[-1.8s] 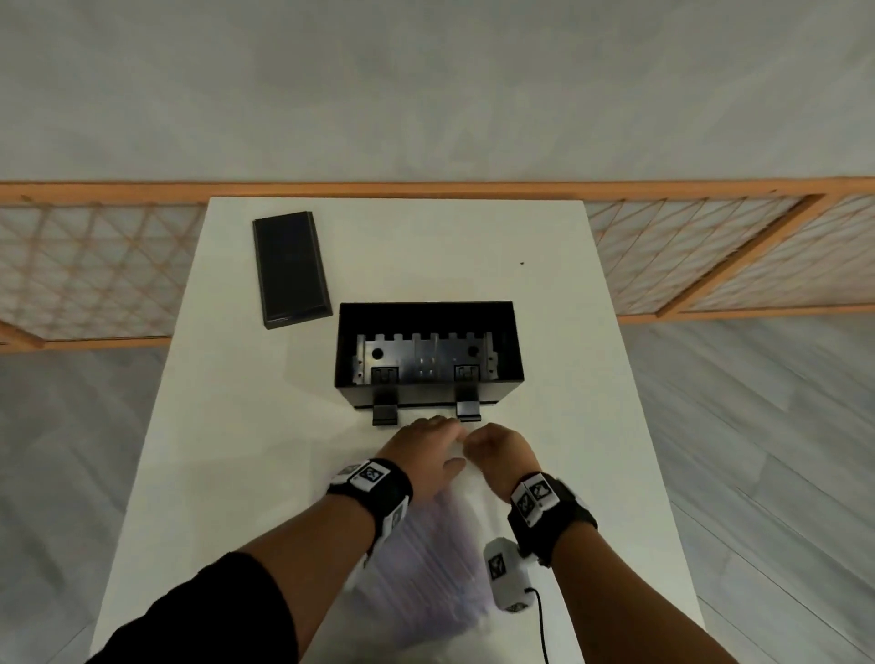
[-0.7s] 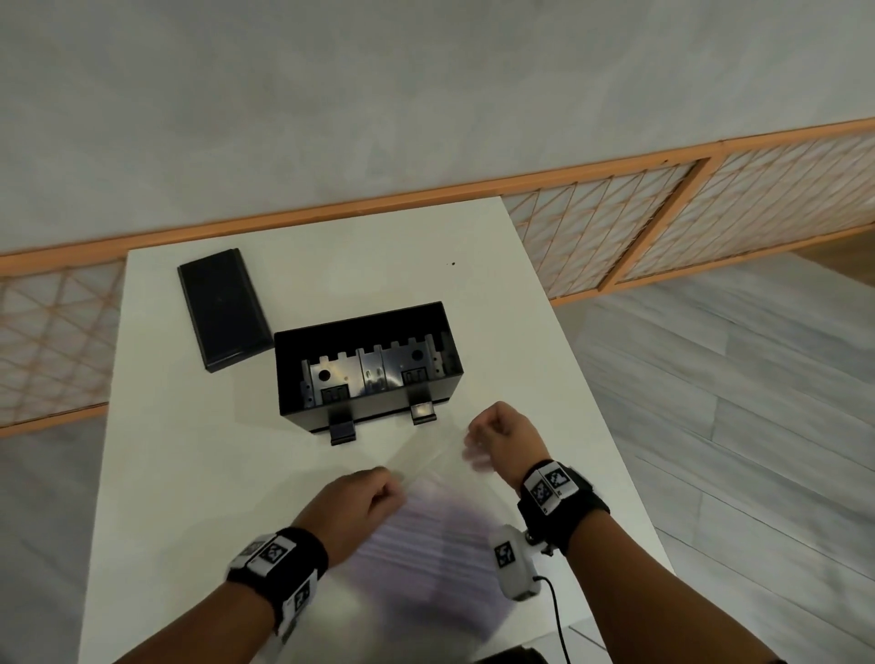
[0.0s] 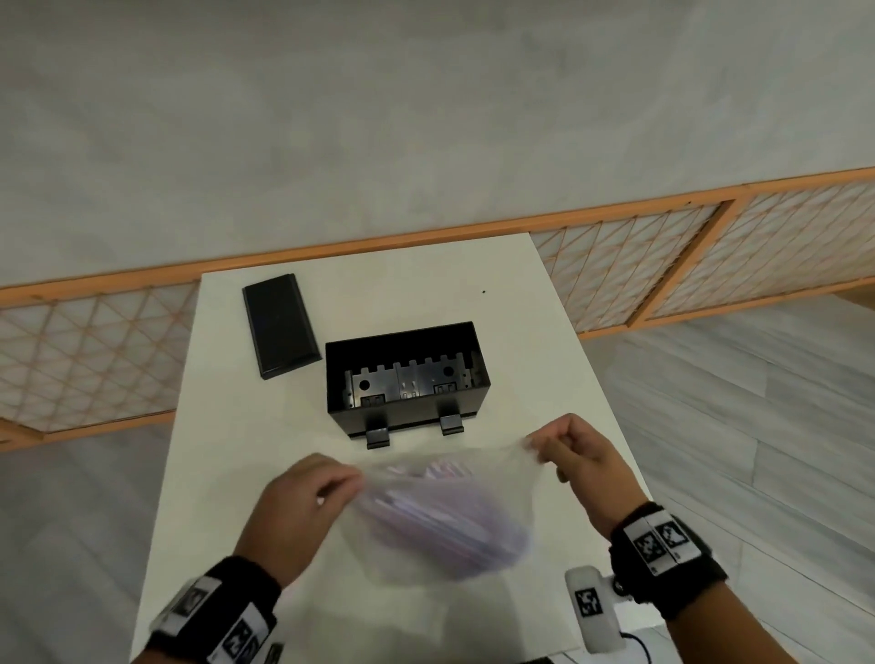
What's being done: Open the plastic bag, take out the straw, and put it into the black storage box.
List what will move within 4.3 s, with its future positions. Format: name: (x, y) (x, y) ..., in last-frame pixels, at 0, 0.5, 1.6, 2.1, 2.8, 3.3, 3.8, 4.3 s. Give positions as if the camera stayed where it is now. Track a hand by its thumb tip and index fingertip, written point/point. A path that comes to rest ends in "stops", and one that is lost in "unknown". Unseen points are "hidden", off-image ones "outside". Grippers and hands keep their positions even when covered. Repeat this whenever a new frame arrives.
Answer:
clear plastic bag: (440, 512) (418, 494) (390, 538) (390, 526) (386, 505) (370, 515) (373, 522) (384, 544)
bundle of pink and blue straws: (444, 520) (406, 480) (390, 538) (404, 515) (400, 527) (397, 529) (403, 516) (411, 512)
left hand: (360, 482)/(361, 491) (349, 473)/(351, 447) (359, 514)/(376, 506) (354, 500)/(374, 490) (340, 472)/(335, 460) (314, 475)/(357, 483) (372, 489)/(389, 478) (362, 594)/(362, 485)
right hand: (542, 444)/(542, 448) (463, 497)/(495, 477) (411, 577)/(421, 476) (411, 555)/(414, 480) (403, 550)/(418, 471) (401, 583)/(389, 467) (388, 556)/(383, 473) (395, 523)/(398, 489)

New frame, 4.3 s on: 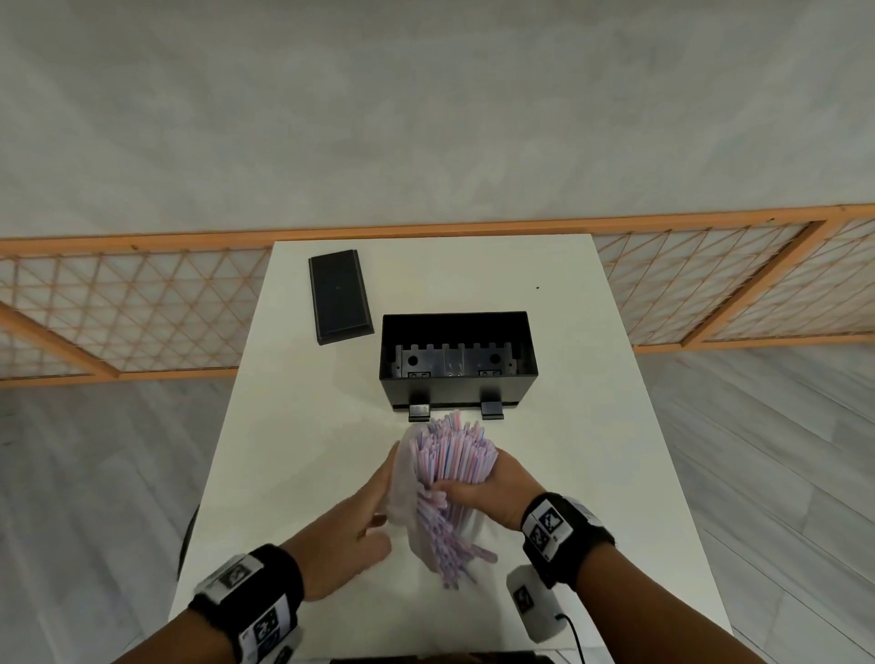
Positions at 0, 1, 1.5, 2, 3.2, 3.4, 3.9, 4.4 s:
clear plastic bag: (421, 504) (428, 525) (422, 466) (431, 477) (410, 350) (411, 347) (398, 326) (411, 315)
bundle of pink and blue straws: (450, 479) (432, 495) (456, 470) (454, 480) (448, 343) (458, 337) (468, 329) (424, 320)
left hand: (398, 542)/(408, 444) (422, 500)/(424, 476) (446, 518)/(414, 453) (461, 551)/(458, 444) (472, 341)/(439, 330) (465, 338)/(435, 327) (450, 260)/(413, 280) (386, 245)/(408, 295)
right hand: (433, 488)/(438, 458) (467, 536)/(443, 459) (442, 533)/(450, 440) (426, 522)/(433, 464) (423, 343)/(396, 344) (436, 327)/(393, 328) (447, 347)/(421, 368) (401, 375)/(433, 268)

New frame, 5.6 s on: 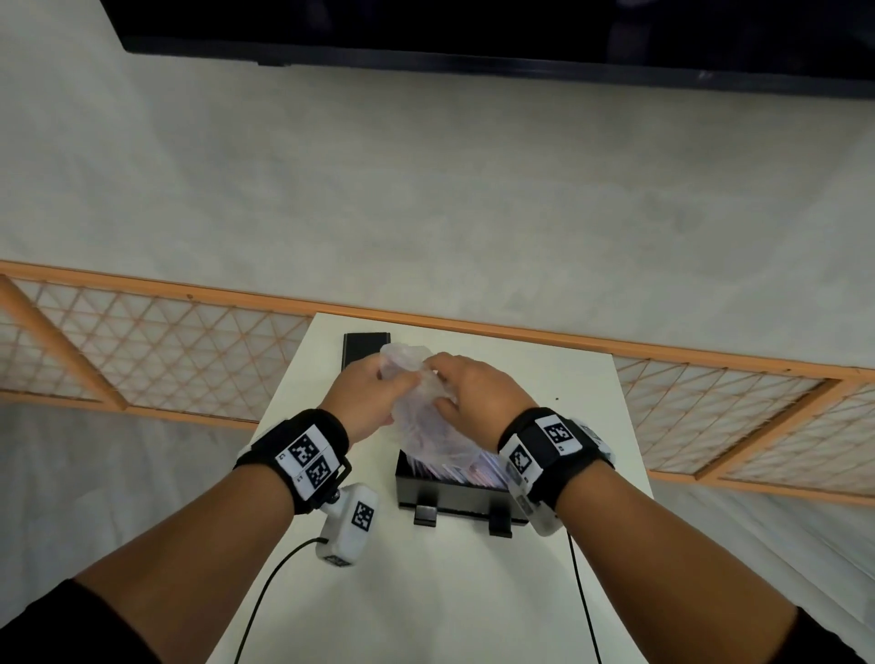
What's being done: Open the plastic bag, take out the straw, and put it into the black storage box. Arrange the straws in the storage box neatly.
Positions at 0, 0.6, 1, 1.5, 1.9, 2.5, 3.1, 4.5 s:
clear plastic bag: (421, 408) (429, 391) (405, 390) (401, 380) (398, 344) (321, 336) (332, 544) (309, 563)
left hand: (420, 370)/(417, 369) (414, 345)/(415, 354) (378, 351)/(384, 362) (406, 376)/(411, 374) (420, 362)/(404, 345) (284, 330)/(304, 338) (311, 543)/(315, 540) (303, 572)/(304, 580)
right hand: (439, 394)/(428, 370) (449, 384)/(461, 380) (440, 378)/(439, 378) (442, 386)/(437, 391) (451, 351)/(449, 356) (440, 319)/(445, 302) (465, 550)/(461, 544) (512, 456)/(513, 445)

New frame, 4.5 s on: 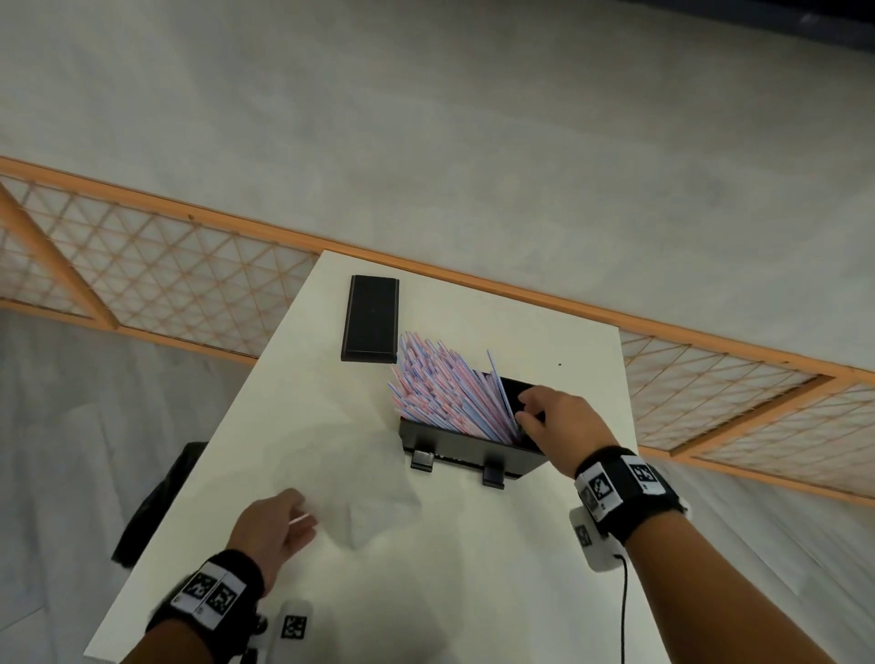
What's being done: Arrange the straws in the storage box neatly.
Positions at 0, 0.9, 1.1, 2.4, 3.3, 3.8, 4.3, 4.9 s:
bundle of pink and blue straws: (451, 394) (445, 450) (448, 454) (457, 436) (467, 448) (477, 438) (476, 439) (471, 448)
black storage box: (476, 435) (490, 479) (496, 486) (495, 510) stops
left hand: (303, 501)/(304, 508) (443, 473)/(383, 401) (451, 488)/(394, 418) (468, 470)/(410, 406) (438, 510)/(424, 470) (444, 517)/(453, 500) (434, 497)/(443, 489) (417, 515)/(410, 486)
right hand: (521, 413)/(522, 402) (509, 507)/(497, 504) (484, 524)/(507, 527) (452, 519)/(470, 489) (449, 532)/(456, 520) (440, 547)/(459, 532) (448, 535)/(455, 503) (459, 521)/(462, 496)

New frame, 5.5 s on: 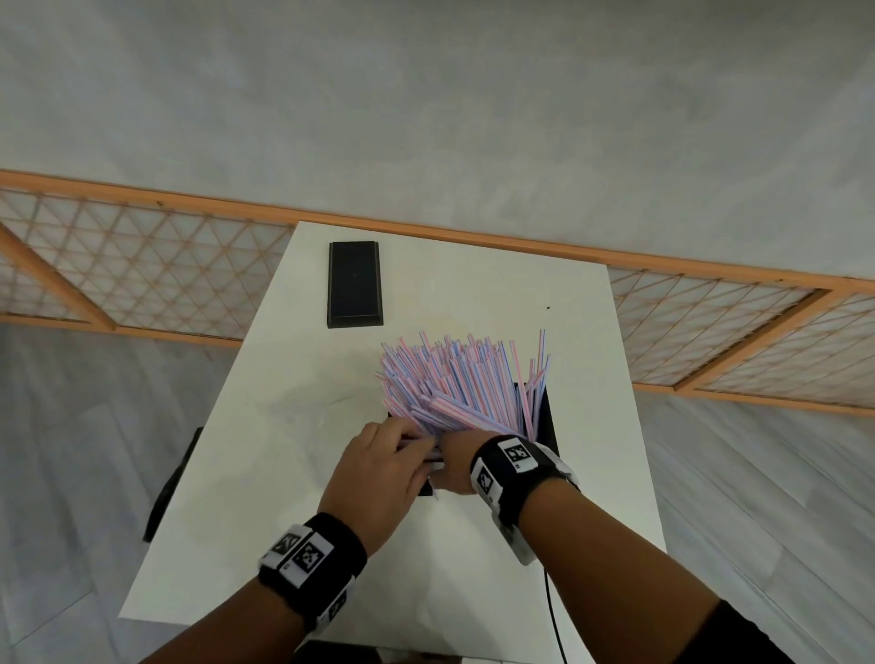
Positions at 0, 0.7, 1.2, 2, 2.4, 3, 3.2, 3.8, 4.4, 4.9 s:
bundle of pink and blue straws: (458, 387) (459, 387) (453, 391) (452, 394) (450, 392) (447, 392) (455, 399) (450, 404) stops
small bunch of striped straws: hidden hidden hidden hidden hidden hidden hidden (539, 395) (575, 332) (543, 319)
left hand: (426, 465)/(429, 450) (417, 470)/(411, 463) (437, 468)/(413, 476) (425, 448)/(416, 437) (433, 441)/(415, 442) (432, 449)/(421, 444) (449, 466)/(437, 450) (414, 493)/(435, 462) (419, 486)/(434, 459) (422, 497)/(422, 471)
right hand: (430, 477)/(446, 472) (430, 481)/(446, 474) (454, 465)/(450, 452) (463, 455)/(482, 445) (472, 454)/(479, 447) (469, 437)/(473, 425) (516, 422)/(539, 430) (538, 386)/(525, 362) (602, 270)/(585, 287) (531, 280)/(525, 297)

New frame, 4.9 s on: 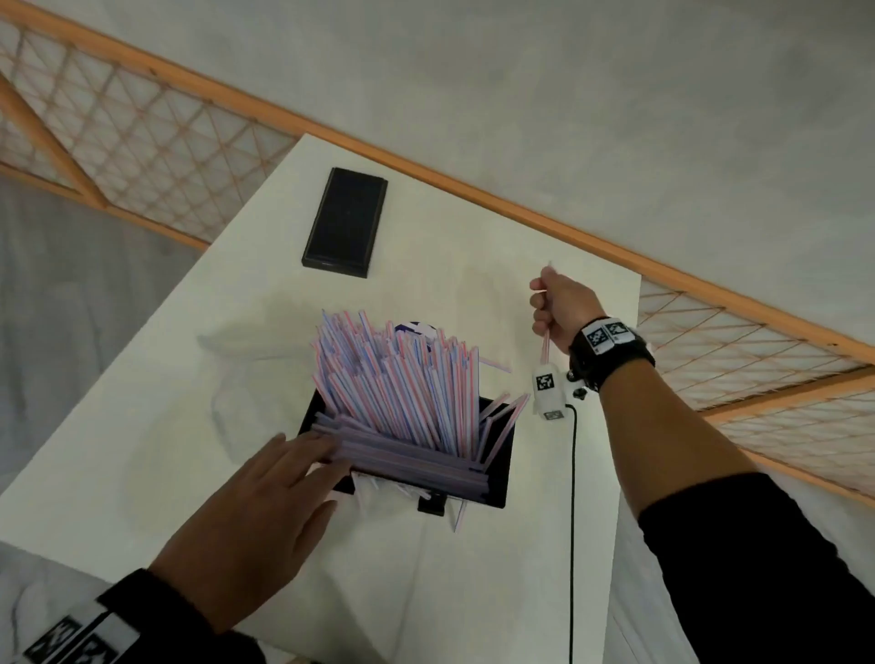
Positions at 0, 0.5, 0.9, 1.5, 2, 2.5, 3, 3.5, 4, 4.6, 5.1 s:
bundle of pink and blue straws: (403, 400) (403, 400) (403, 400) (403, 400) (403, 400) (403, 400) (403, 400) (355, 424) (387, 403) (407, 388) (413, 384)
small bunch of striped straws: (547, 322) (531, 395) (519, 451) (474, 557) (463, 549) (401, 622) (348, 364) (283, 367) (325, 434) (314, 421) (349, 414)
pale striped straw: hidden hidden hidden hidden (319, 460) (321, 466) (302, 483) (288, 510) (296, 500) (303, 477) (257, 483)
left hand: (328, 505)/(343, 469) (317, 507)/(321, 505) (319, 501)/(294, 527) (372, 459)/(338, 458) (327, 460)/(318, 480) (311, 476)/(306, 486) (267, 517)/(266, 519) (255, 539)/(248, 547) (286, 510)/(272, 516) (282, 495)/(287, 480) (222, 520)/(222, 531)
right hand: (545, 271)/(533, 289) (484, 367)/(489, 360) (507, 454)/(506, 468) (444, 511)/(453, 529) (451, 573)/(440, 595) outside (396, 427)/(383, 439) (336, 409)/(339, 406) (369, 450)/(386, 460) (380, 477)/(375, 460) (373, 444)/(382, 442)

